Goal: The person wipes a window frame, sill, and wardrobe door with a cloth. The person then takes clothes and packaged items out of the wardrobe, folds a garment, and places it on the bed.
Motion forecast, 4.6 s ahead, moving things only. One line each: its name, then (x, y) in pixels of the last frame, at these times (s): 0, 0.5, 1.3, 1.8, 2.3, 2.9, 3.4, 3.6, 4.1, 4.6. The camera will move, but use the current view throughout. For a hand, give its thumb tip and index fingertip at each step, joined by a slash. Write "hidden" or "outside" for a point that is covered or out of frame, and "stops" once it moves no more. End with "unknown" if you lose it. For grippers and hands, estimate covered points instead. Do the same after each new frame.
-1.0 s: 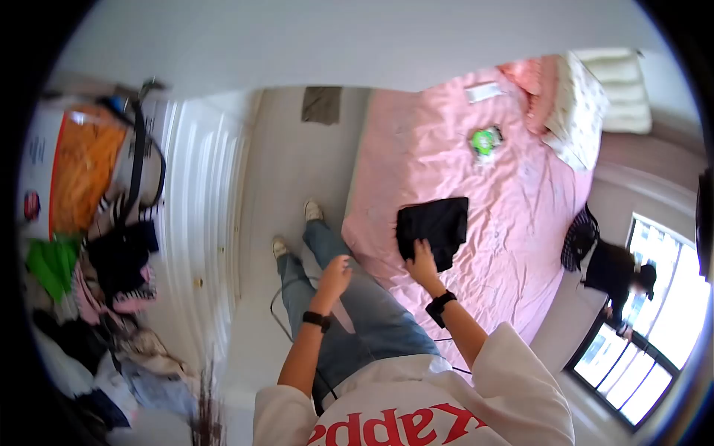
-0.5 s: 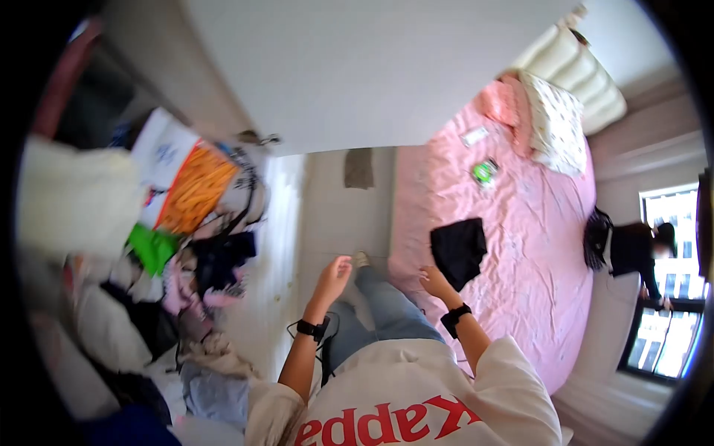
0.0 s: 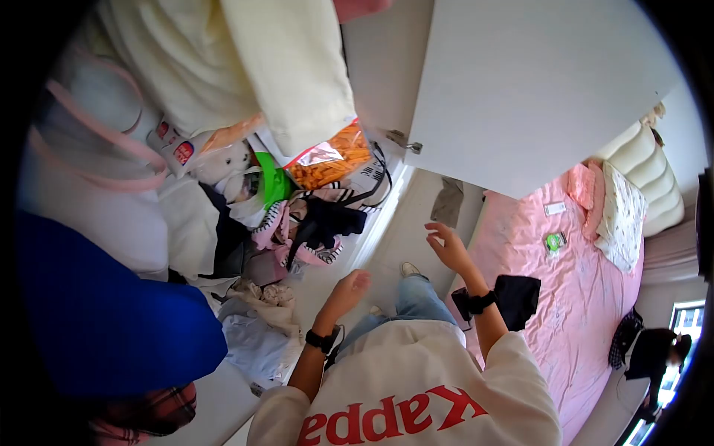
white and orange snack bag: (321, 151) (321, 151) (334, 136) (345, 154) (365, 137) (422, 139) (451, 164) (455, 203) (454, 267) (517, 284)
white and orange snack bag: (199, 140) (199, 140) (199, 140) (199, 140) (199, 140) (200, 145) (267, 204) (306, 196) (432, 181) (515, 228)
left hand: (367, 282)/(368, 274) (372, 223)/(371, 218) (314, 203)/(301, 191) (299, 195)/(286, 182) (253, 179)/(240, 176) (163, 162)/(165, 167) (207, 219)/(205, 218) (260, 222)/(255, 219) (396, 224)/(403, 211) (500, 253)/(502, 236)
right hand: (429, 238)/(427, 227) (427, 189)/(420, 181) (347, 128)/(353, 111) (345, 117)/(347, 115) (357, 90)/(362, 93) (469, 133)/(470, 142) (499, 160)/(503, 168) (511, 185)/(516, 191) (522, 239)/(514, 232) (566, 261)/(563, 261)

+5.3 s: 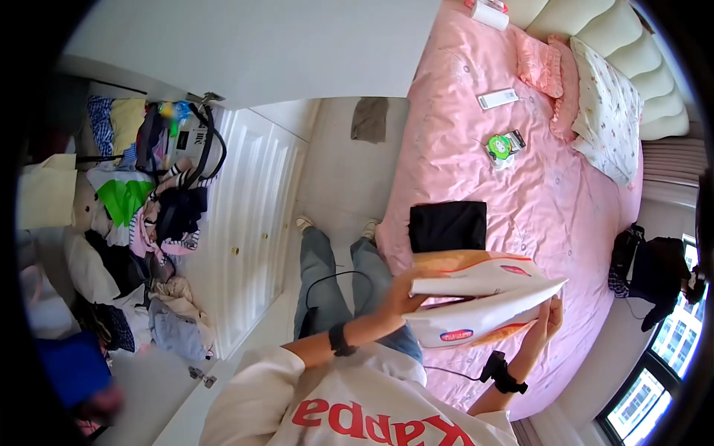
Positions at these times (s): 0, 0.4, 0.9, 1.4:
white and orange snack bag: (485, 317) (513, 216) (515, 206) (514, 199)
white and orange snack bag: (477, 273) (489, 157) (481, 148) (478, 140)
left hand: (437, 291)/(443, 276) (474, 172)/(482, 156) (456, 176)/(463, 150) (445, 173)/(449, 145)
right hand: (546, 297)/(542, 311) (555, 222)/(554, 210) (533, 218)/(541, 214) (492, 224)/(508, 220)

